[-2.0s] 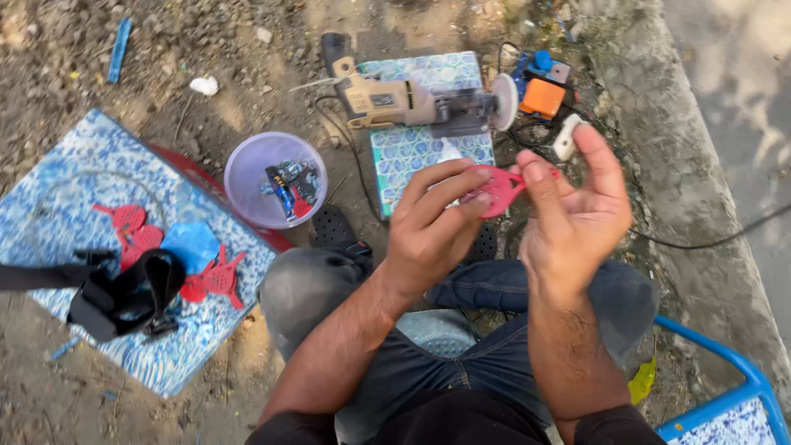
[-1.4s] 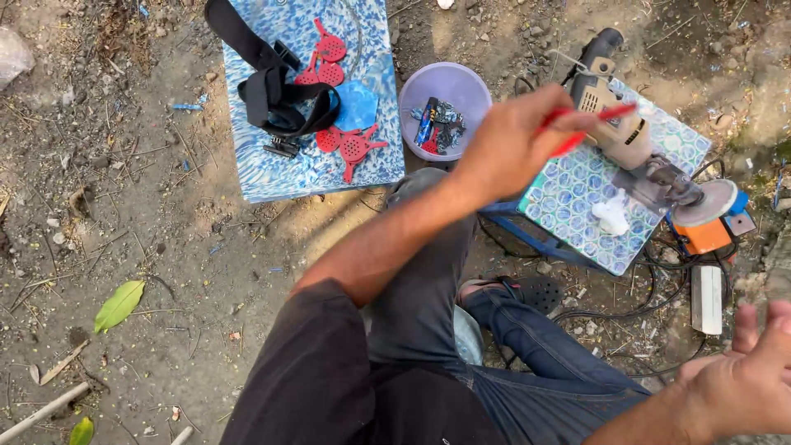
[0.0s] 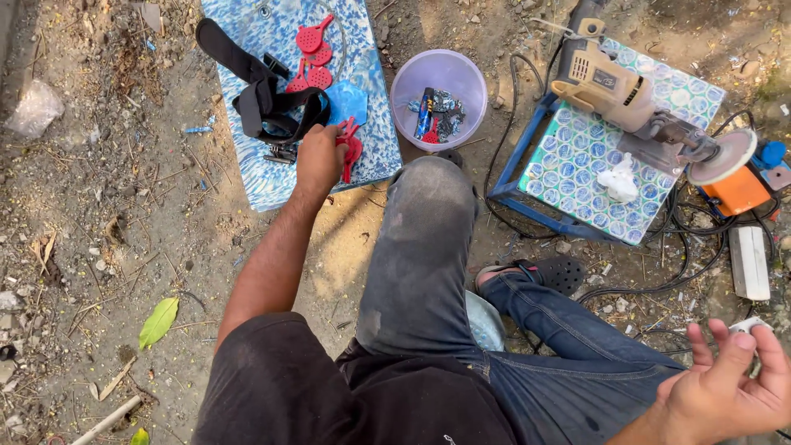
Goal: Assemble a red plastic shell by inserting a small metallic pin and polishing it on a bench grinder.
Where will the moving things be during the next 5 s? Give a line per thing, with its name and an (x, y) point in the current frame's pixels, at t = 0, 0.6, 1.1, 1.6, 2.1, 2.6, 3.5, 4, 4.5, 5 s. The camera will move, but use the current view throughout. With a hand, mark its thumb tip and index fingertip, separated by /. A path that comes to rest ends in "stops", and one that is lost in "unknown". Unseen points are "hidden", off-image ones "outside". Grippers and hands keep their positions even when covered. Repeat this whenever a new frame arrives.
red plastic racket-shaped piece: (350, 148) (418, 178) stops
red plastic racket-shaped piece: (342, 135) (746, 186) outside outside (784, 217) (729, 162) outside (758, 213) (753, 224) (707, 221)
crumpled white tissue: (619, 180) (619, 180) (619, 180) (619, 180) (619, 180) (658, 200) (755, 187) outside (734, 211) (752, 183)
small metal blade: hidden (742, 323) (769, 320) outside hidden hidden hidden hidden hidden hidden
left hand: (348, 151)/(341, 140) (679, 197)/(695, 149) (764, 300)/outside (742, 299)/(748, 275) (715, 202)/(714, 192) (667, 158)/(674, 143) (720, 216)/(756, 205) (685, 199)/(693, 183) (684, 203)/(704, 181) (661, 213)/(670, 223)
right hand: (748, 334)/(759, 327) (743, 334)/(778, 338) (762, 329)/outside outside outside (668, 217)/(690, 215) outside outside (737, 239)/(769, 234) (739, 208)/(781, 207)

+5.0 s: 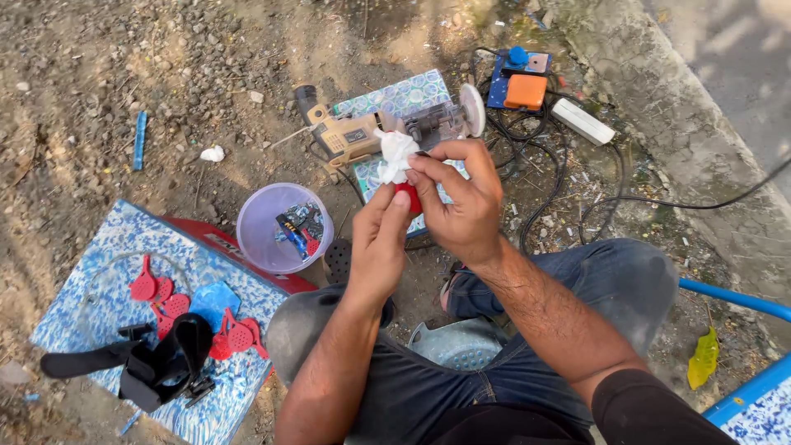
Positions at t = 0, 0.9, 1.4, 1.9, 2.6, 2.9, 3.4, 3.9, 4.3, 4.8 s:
red plastic racket-shaped piece: (405, 194) (412, 164) (437, 174) (430, 171) (384, 172) (387, 177) (410, 173) (405, 168) (428, 183) (434, 184)
crumpled white tissue: (397, 155) (407, 181) (437, 143) (440, 145) (393, 180) (448, 135) (450, 177) (407, 169) stops
left hand: (403, 197)/(418, 194) (423, 184)/(427, 162) (438, 183)/(429, 168) (423, 172)/(426, 147) (381, 169)/(408, 146) (369, 160)/(395, 139) (427, 173)/(423, 152) (419, 177)/(411, 151) (454, 196)/(432, 159) (466, 206)/(441, 161)
right hand: (409, 172)/(415, 158) (443, 170)/(447, 159) (463, 144)/(464, 131) (463, 154)/(463, 146) (411, 199)/(413, 190) (457, 152)/(462, 143) (455, 182)/(452, 158) (471, 146)/(481, 142) (485, 158)/(493, 144) (484, 152)/(491, 139)

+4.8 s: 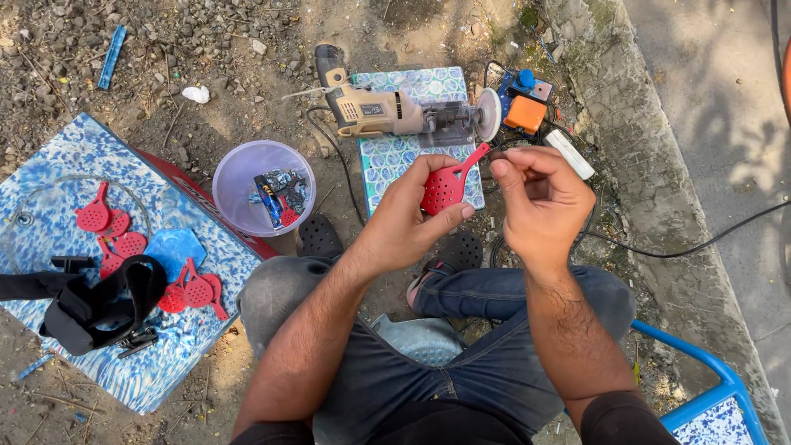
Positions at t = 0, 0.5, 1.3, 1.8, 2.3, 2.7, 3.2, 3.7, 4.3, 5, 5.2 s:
red plastic racket-shaped piece: (444, 188) (456, 187) (453, 189) (451, 191) (449, 194) (443, 200) (445, 197) (443, 198) (441, 205) stops
small metal blade: (497, 155) (479, 192) (500, 158) (457, 196) (496, 158) (453, 192) (491, 155) (464, 176) (453, 194) (513, 142) (514, 138)
left hand: (472, 216)/(455, 168) (457, 205)/(470, 197) (453, 207)/(458, 214) (454, 207)/(456, 213) (453, 207)/(455, 211) (461, 211)/(454, 200) (467, 212)/(447, 189) (465, 207)/(441, 180) (465, 224)/(449, 189) (474, 230)/(456, 207) (471, 224)/(447, 198)
right hand: (497, 168)/(507, 158) (489, 194)/(499, 186) (508, 167)/(519, 156) (480, 191)/(491, 175) (497, 168)/(505, 162) (473, 183)/(477, 175) (494, 164)/(502, 158) (478, 180)/(483, 174) (473, 190)/(483, 186) (506, 156)/(513, 153) (516, 151)/(509, 148)

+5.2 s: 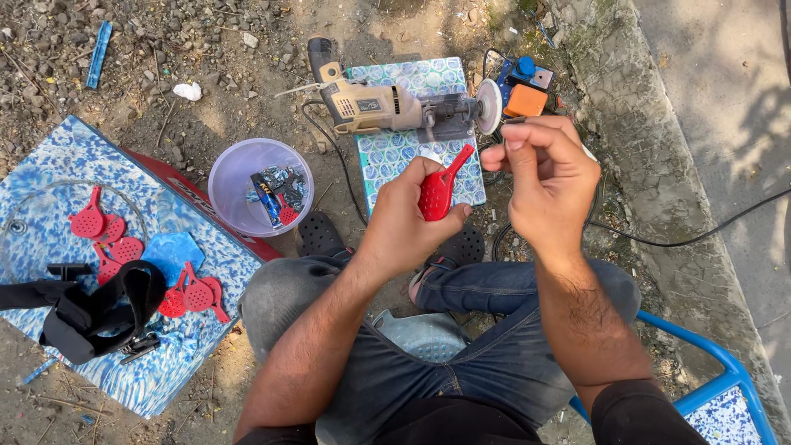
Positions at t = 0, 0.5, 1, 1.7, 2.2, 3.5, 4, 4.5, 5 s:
red plastic racket-shaped piece: (438, 193) (449, 204) (446, 206) (446, 204) (444, 206) (455, 180) (460, 180) (458, 184) (453, 185)
small metal blade: (513, 121) (529, 117) (467, 190) (509, 141) (456, 190) (467, 159) (537, 120) (501, 142) (552, 126)
left hand: (470, 212)/(444, 186) (480, 233)/(460, 209) (478, 237)/(461, 212) (480, 236)/(458, 215) (479, 234)/(461, 210) (463, 193)/(469, 170) (462, 192)/(471, 176) (460, 194)/(471, 184) (453, 193)/(468, 187)
right hand: (515, 135)/(508, 132) (527, 128)/(550, 97) (482, 188)/(494, 185) (509, 157)/(516, 154) (483, 182)/(488, 177) (479, 166)/(489, 159) (535, 133)/(547, 127) (511, 149)/(518, 144) (544, 142)/(555, 141)

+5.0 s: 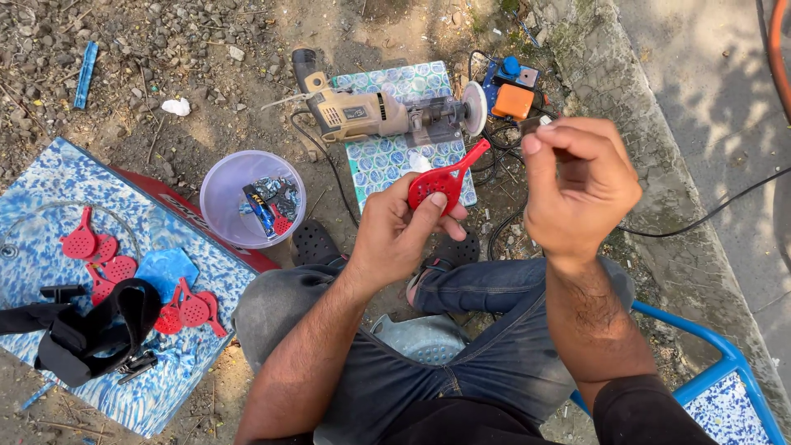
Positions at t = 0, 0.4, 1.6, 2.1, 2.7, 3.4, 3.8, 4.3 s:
red plastic racket-shaped piece: (438, 188) (444, 185) (428, 191) (431, 195) (437, 204) (454, 200) (446, 201) (450, 193)
small metal blade: (529, 126) (518, 151) (489, 155) (450, 185) (458, 171) (500, 133) (490, 154) (491, 151)
left hand: (438, 196)/(453, 189) (443, 201)/(452, 163) (415, 178)/(441, 173) (415, 179)/(434, 169) (440, 204)/(427, 186) (456, 220)/(446, 211) (462, 209)/(443, 190) (435, 203)/(442, 176)
right hand: (522, 141)/(533, 140) (523, 158)/(544, 142) (484, 169)/(495, 164) (472, 175)/(482, 169) (474, 173)/(483, 164) (505, 148)/(510, 147) (494, 163)/(507, 152) (490, 167)/(503, 161)

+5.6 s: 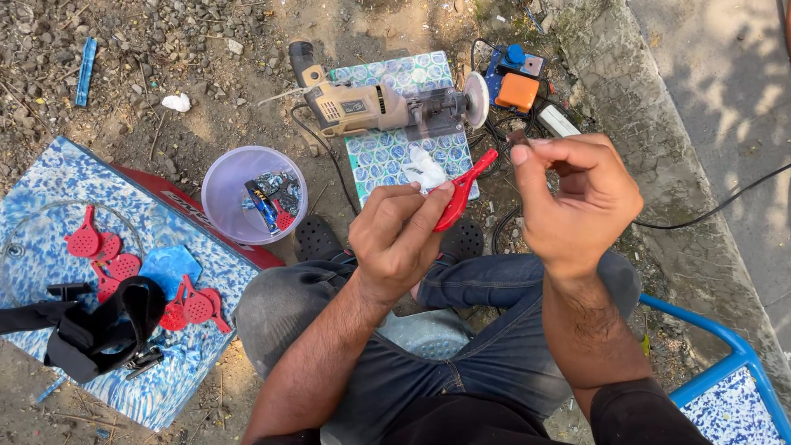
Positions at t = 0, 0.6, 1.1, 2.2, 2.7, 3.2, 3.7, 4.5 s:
red plastic racket-shaped piece: (454, 200) (449, 202) (455, 208) (451, 184) (453, 183) (448, 187) (442, 188) (454, 183)
small metal blade: (517, 138) (515, 141) (532, 134) (476, 172) (519, 134) (469, 166) (519, 133) (496, 156)
left hand: (441, 207)/(446, 186) (436, 207)/(443, 186) (447, 217)/(459, 193) (450, 192)/(444, 175) (452, 193)/(450, 177) (450, 193)/(442, 176) (438, 189)/(440, 175) (442, 197)/(444, 176)
right hand: (515, 156)/(532, 159) (511, 160)/(530, 164) (533, 151)/(532, 140) (490, 175)/(511, 162) (515, 148)/(525, 142) (489, 164)/(497, 159) (518, 144)/(527, 141) (501, 160)/(508, 153)

